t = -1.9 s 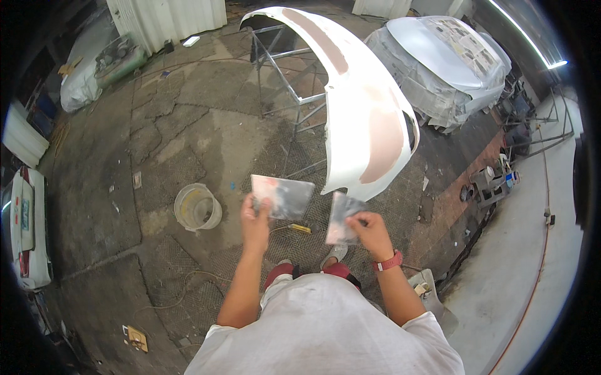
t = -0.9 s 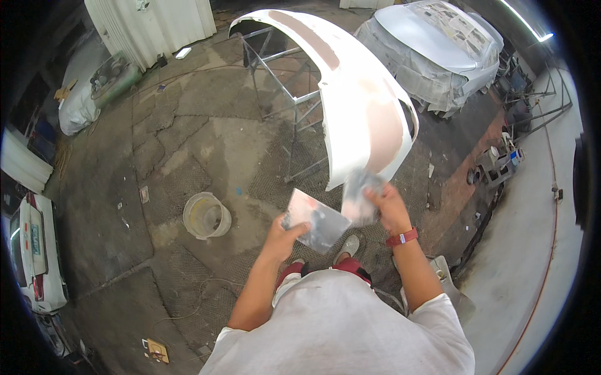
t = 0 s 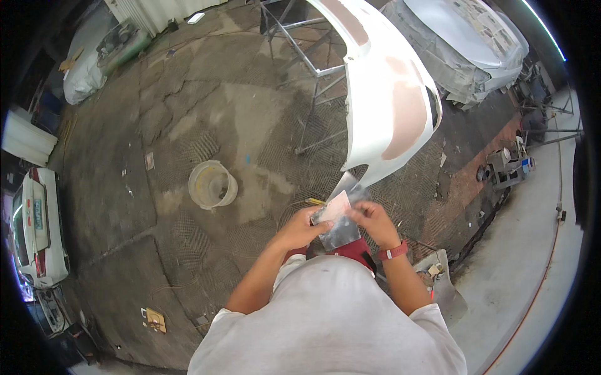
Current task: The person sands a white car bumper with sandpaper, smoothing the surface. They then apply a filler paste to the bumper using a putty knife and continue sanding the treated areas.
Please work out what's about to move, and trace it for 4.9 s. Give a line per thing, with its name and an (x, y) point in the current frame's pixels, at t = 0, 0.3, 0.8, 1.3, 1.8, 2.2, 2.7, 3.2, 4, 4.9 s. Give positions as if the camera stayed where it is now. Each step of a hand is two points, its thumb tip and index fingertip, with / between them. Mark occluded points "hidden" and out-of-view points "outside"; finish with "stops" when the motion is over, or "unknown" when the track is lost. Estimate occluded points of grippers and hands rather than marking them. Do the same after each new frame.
metal filler spreader with pink corner: (338, 221) (272, 153) (287, 106) (300, 12) (316, 12) (315, 10) (314, 8) (317, 9) (302, 15) (409, 184)
metal filler spreader with pink edge: (350, 188) (383, 200) (402, 99) outside outside outside outside outside outside (410, 241)
left hand: (330, 224)/(326, 207) (263, 155)/(258, 151) (270, 102)/(276, 100) (289, 5)/(300, 6) (306, 7)/(321, 11) (306, 7)/(318, 8) (306, 5)/(318, 5) (309, 7)/(319, 5) (295, 10)/(304, 13) (400, 185)/(409, 175)
right hand: (354, 211)/(351, 214) (388, 194)/(394, 180) (409, 97)/(411, 90) outside outside outside outside outside outside (387, 247)/(407, 243)

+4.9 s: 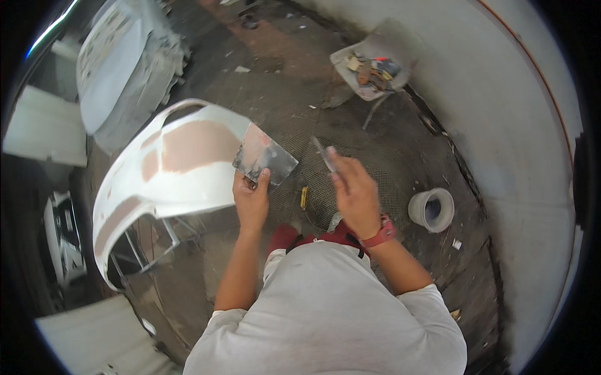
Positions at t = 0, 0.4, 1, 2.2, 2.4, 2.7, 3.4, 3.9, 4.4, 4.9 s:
metal filler spreader with pink corner: (265, 157) (332, 139) (332, 70) (338, 119) (338, 123) (346, 150) (347, 152) (308, 84) (296, 30) (253, 2)
metal filler spreader with pink edge: (324, 156) (372, 163) (351, 60) (358, 61) (352, 78) (356, 117) (328, 125) (345, 69) (319, 26) (310, 13)
left hand: (267, 170)/(256, 158) (329, 150)/(324, 129) (328, 74)/(328, 63) (344, 121)/(318, 125) (336, 123)/(322, 131) (343, 150)/(330, 159) (351, 155)/(331, 162) (309, 79)/(295, 90) (295, 27)/(285, 34) (250, 0)/(246, 5)
right hand: (333, 183)/(326, 161) (378, 155)/(378, 145) (346, 71)/(347, 81) (363, 53)/(352, 49) (363, 82)/(341, 69) (365, 110)/(346, 116) (353, 135)/(353, 136) (343, 65)/(338, 65) (333, 26)/(321, 25) (318, 10)/(313, 10)

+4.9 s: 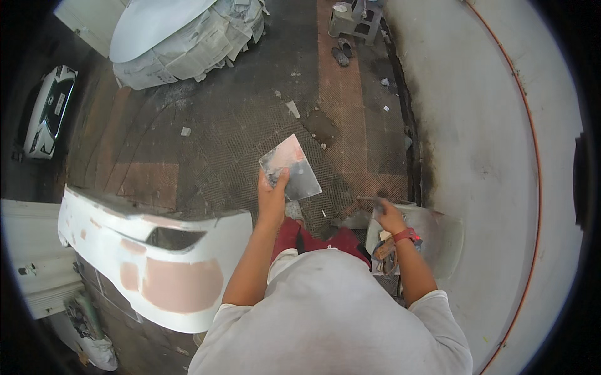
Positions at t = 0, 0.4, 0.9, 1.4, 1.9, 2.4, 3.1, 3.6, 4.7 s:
metal filler spreader with pink corner: (290, 169) (295, 118) (348, 40) (346, 10) outside outside outside stops
metal filler spreader with pink edge: (368, 203) (395, 139) (411, 87) (395, 30) outside outside outside stops
left hand: (285, 170)/(278, 159) (293, 115)/(285, 111) (346, 33)/(339, 38) (340, 4)/(342, 10) outside outside outside stops
right hand: (379, 214)/(377, 201) (384, 243)/(387, 241) (412, 86)/(413, 85) (399, 28)/(399, 30) outside outside outside outside outside

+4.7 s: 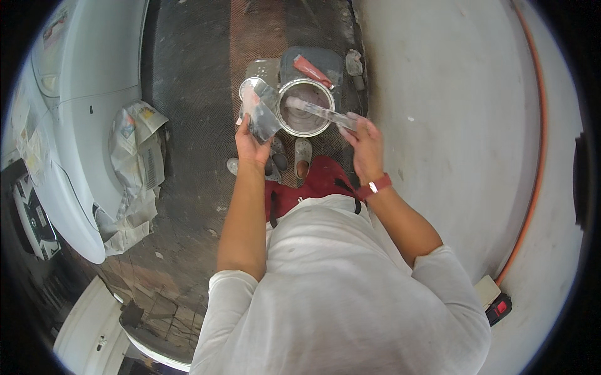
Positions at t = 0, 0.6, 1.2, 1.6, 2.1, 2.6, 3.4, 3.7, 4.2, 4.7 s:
metal filler spreader with pink corner: (260, 116) (277, 100) (268, 98) (279, 100) (257, 115) (262, 115) (275, 93) (272, 87) (278, 109) (248, 163)
metal filler spreader with pink edge: (267, 94) (248, 83) (236, 90) (254, 79) (261, 91) (268, 93) (251, 70) (233, 70) (252, 70) (257, 94)
long metal stirring stick: (321, 112) (330, 147) (320, 133) (328, 126) (311, 108) (319, 110) (330, 133) (349, 132) (322, 112) hidden
left hand: (247, 115)/(254, 108) (258, 95)/(262, 89) (247, 99)/(250, 91) (255, 101)/(262, 95) (244, 113)/(252, 105) (248, 115)/(257, 108) (255, 86)/(262, 79) (244, 88)/(252, 80) (256, 102)/(267, 89) (222, 161)/(233, 140)
right hand: (360, 119)/(349, 116) (386, 201)/(380, 183) (377, 192)/(370, 175) (369, 137)/(359, 129) (317, 107)/(315, 107) (358, 111)/(347, 110) (372, 190)/(361, 184) (404, 186)/(399, 176) (341, 108)/(335, 104) (265, 89)/(256, 76)

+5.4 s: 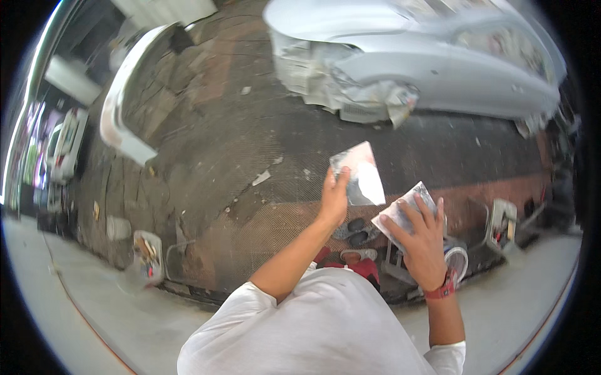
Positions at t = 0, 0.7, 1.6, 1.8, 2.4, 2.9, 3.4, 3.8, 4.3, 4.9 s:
metal filler spreader with pink corner: (360, 175) (267, 172) (284, 188) (274, 182) (287, 185) (297, 177) (375, 221) (410, 230) (399, 232) (373, 229)
metal filler spreader with pink edge: (408, 216) (295, 208) (305, 223) (282, 235) (338, 201) (308, 227) (418, 217) (426, 226) (415, 225) (393, 216)
red hardener tube: hidden hidden hidden hidden hidden hidden hidden (464, 262) (439, 268) (499, 217)
left hand: (347, 168)/(350, 163) (250, 167)/(259, 162) (272, 185)/(277, 171) (262, 177)/(268, 165) (275, 177)/(283, 165) (288, 174)/(294, 165) (374, 212)/(376, 206) (416, 222)/(409, 217) (400, 224)/(394, 223) (369, 224)/(370, 221)
right hand: (409, 238)/(387, 219) (296, 209)/(300, 190) (314, 241)/(290, 221) (288, 260)/(260, 245) (342, 228)/(327, 199) (311, 255)/(288, 234) (416, 225)/(422, 218) (484, 271)/(483, 271) (443, 272)/(444, 275) (497, 224)/(497, 218)

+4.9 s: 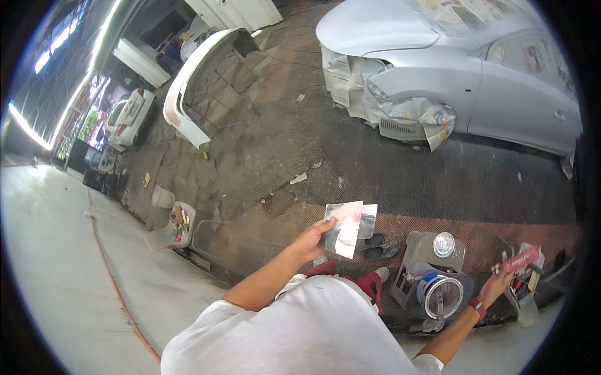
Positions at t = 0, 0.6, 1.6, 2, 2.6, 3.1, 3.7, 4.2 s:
metal filler spreader with pink corner: (342, 228) (272, 210) (262, 200) (264, 201) (267, 204) (267, 205) stops
metal filler spreader with pink edge: (367, 220) (288, 197) (278, 188) (280, 190) (285, 193) (285, 195) (289, 187) (290, 184)
red hardener tube: (519, 261) (325, 178) (282, 188) (285, 190) (278, 197) (279, 201) (276, 192) (277, 195)
left hand: (334, 219)/(343, 220) (259, 206)/(273, 204) (251, 195)/(265, 192) (253, 196)/(267, 193) (257, 197)/(270, 195) (259, 197)/(272, 196) (264, 197)/(275, 197) (265, 197)/(276, 196)
right hand: (508, 265)/(511, 259) (323, 195)/(323, 185) (283, 191)/(285, 189) (288, 191)/(289, 198) (281, 184)/(281, 190) (282, 185)/(281, 199) (272, 190)/(282, 195) (274, 195)/(282, 199)

